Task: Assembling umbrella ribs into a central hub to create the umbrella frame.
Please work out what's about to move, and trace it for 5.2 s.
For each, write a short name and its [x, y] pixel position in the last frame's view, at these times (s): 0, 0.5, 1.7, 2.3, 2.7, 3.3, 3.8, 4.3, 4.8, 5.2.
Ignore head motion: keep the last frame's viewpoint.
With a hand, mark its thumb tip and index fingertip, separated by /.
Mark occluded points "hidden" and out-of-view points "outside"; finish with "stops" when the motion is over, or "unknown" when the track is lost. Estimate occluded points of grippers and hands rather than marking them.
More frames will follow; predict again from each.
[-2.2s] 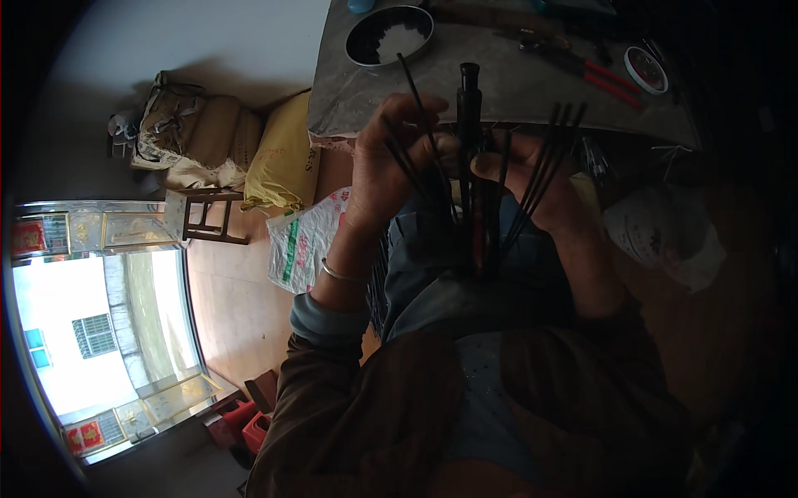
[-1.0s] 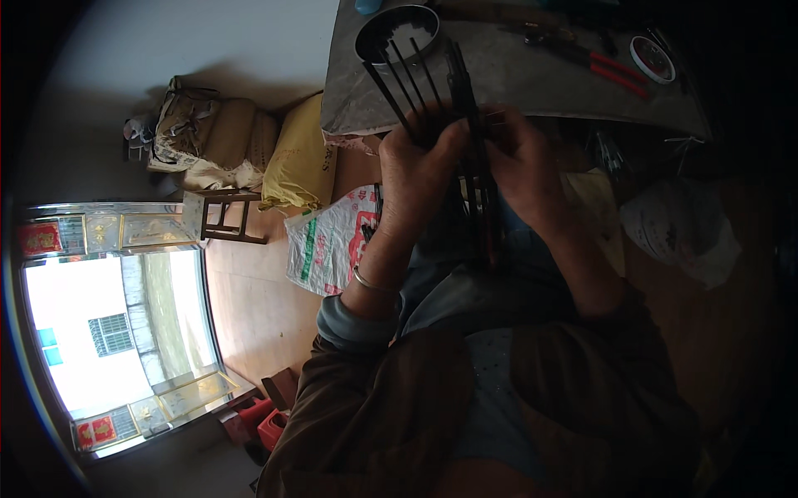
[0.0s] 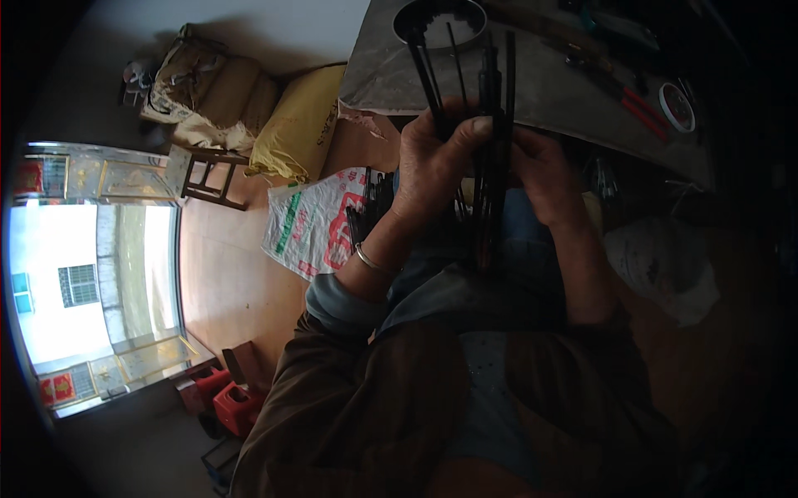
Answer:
black umbrella frame with ribs and hub: [489, 149] [474, 144] [471, 150] [466, 149] [470, 155] [471, 157] [475, 158] [470, 162] [469, 167] [466, 167]
left hand: [489, 123]/[489, 112] [461, 115]/[468, 103] [460, 111]/[472, 106] [454, 112]/[468, 105] [465, 116]/[470, 110] [466, 116]/[475, 105] [479, 119]/[478, 115] [473, 124]/[481, 121] [464, 131]/[487, 128] [457, 131]/[474, 125]
right hand: [497, 140]/[485, 147] [484, 142]/[475, 150] [475, 144]/[475, 155] [472, 153]/[472, 152] [472, 153]/[477, 153] [477, 149]/[479, 157] [478, 159]/[481, 159] [478, 159]/[486, 163] [474, 163]/[483, 179] [469, 152]/[477, 173]

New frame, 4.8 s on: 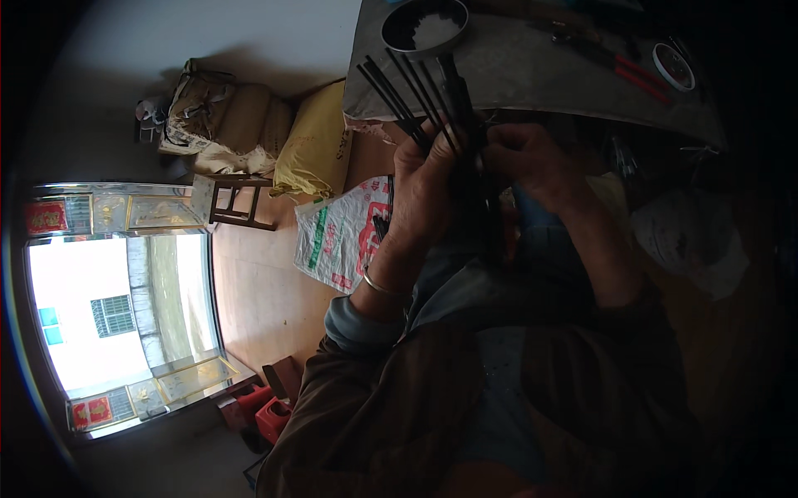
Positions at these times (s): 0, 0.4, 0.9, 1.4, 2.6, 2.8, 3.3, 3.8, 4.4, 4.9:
left hand: [454, 124]/[478, 119] [448, 126]/[466, 118] [439, 124]/[457, 106] [443, 121]/[458, 105] [443, 126]/[462, 112] [438, 119]/[465, 112] [441, 123]/[470, 113] [443, 121]/[462, 107] [442, 121]/[461, 112] [448, 122]/[475, 112]
right hand: [472, 154]/[486, 170] [468, 145]/[479, 164] [464, 150]/[475, 165] [458, 148]/[475, 164] [465, 147]/[475, 167] [465, 146]/[477, 166] [467, 148]/[477, 169] [465, 143]/[470, 162] [476, 143]/[476, 156] [477, 147]/[478, 164]

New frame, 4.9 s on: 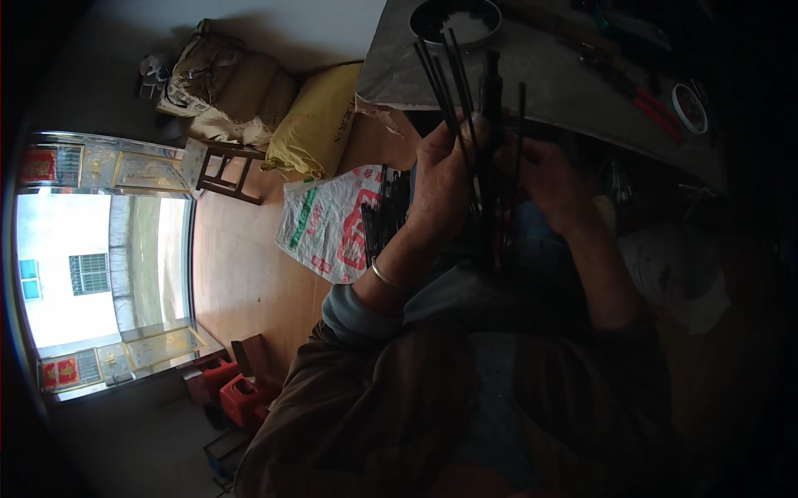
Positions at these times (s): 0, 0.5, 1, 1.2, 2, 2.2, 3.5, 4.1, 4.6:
left hand: [472, 119]/[498, 115] [480, 115]/[509, 120] [482, 117]/[506, 121] [481, 113]/[508, 122] [472, 107]/[495, 112] [474, 109]/[496, 112] [488, 125]/[509, 120] [467, 111]/[496, 114] [476, 111]/[500, 113]
right hand: [494, 149]/[490, 166] [495, 150]/[496, 157] [498, 145]/[496, 142] [500, 144]/[498, 143] [495, 151]/[497, 164] [492, 152]/[496, 169] [499, 153]/[499, 134] [507, 158]/[511, 150] [508, 151]/[503, 154]

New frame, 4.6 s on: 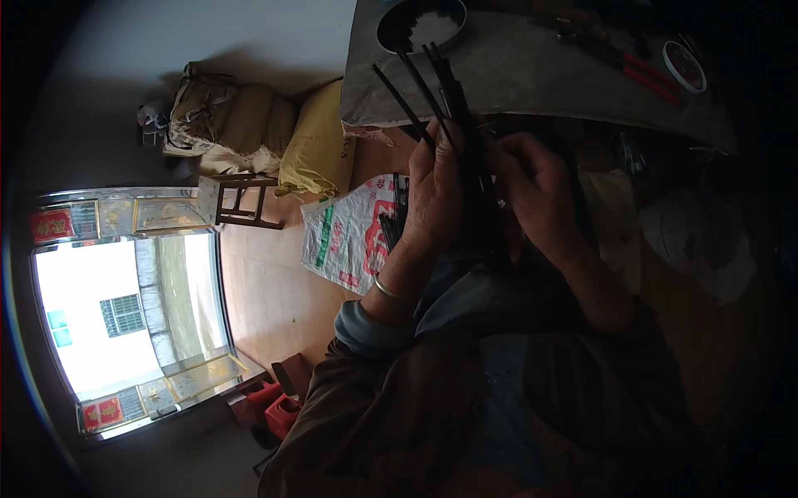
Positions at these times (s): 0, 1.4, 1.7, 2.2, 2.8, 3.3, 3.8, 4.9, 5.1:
left hand: [448, 123]/[477, 118] [443, 125]/[468, 118] [441, 129]/[457, 118] [437, 134]/[475, 129] [445, 134]/[481, 126] [445, 131]/[464, 125] [445, 134]/[461, 126] [443, 134]/[476, 127] [442, 134]/[473, 126]
right hand: [493, 156]/[490, 158] [479, 159]/[481, 166] [473, 161]/[472, 169] [471, 166]/[479, 174] [497, 137]/[496, 127] [479, 161]/[481, 156] [471, 170]/[483, 160] [495, 157]/[500, 154] [491, 170]/[496, 166]

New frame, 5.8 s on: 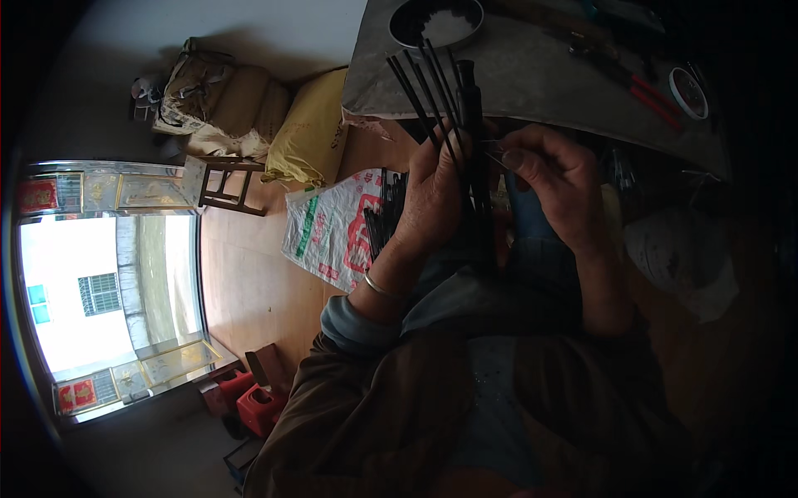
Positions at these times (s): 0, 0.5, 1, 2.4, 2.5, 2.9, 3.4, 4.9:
left hand: [456, 129]/[486, 126] [466, 129]/[494, 129] [457, 125]/[486, 124] [450, 128]/[470, 124] [449, 130]/[469, 126] [446, 129]/[471, 125] [436, 125]/[462, 125] [439, 125]/[462, 133]
right hand: [508, 157]/[500, 152] [515, 148]/[511, 143] [512, 156]/[505, 152] [487, 167]/[482, 172] [485, 167]/[479, 173] [487, 168]/[481, 169] [481, 163]/[476, 173] [472, 156]/[475, 172]

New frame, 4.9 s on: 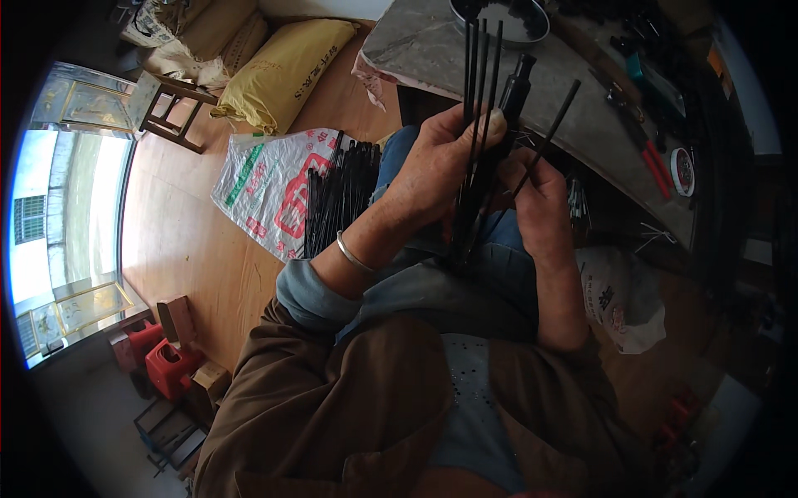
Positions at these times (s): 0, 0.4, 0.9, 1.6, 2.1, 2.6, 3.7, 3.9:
black umbrella frame with ribs and hub: [489, 157] [487, 156] [496, 151] [520, 159] [508, 160] [507, 163] [514, 153] [513, 152]
red-handled pliers: [645, 144] [645, 144] [645, 144] [645, 144] [645, 144] [645, 144] [578, 196] [583, 197]
left hand: [493, 117]/[507, 133] [494, 126]/[519, 134] [494, 110]/[514, 124] [523, 128]/[541, 138] [501, 117]/[519, 127] [504, 125]/[524, 135] [523, 117]/[527, 142] [525, 118]/[526, 141]
right hand: [504, 158]/[497, 174] [495, 162]/[500, 163] [522, 164]/[541, 147] [560, 153]/[548, 159] [542, 164]/[552, 157] [637, 139]/[643, 143] [589, 205]/[609, 199] [598, 208]/[614, 202]

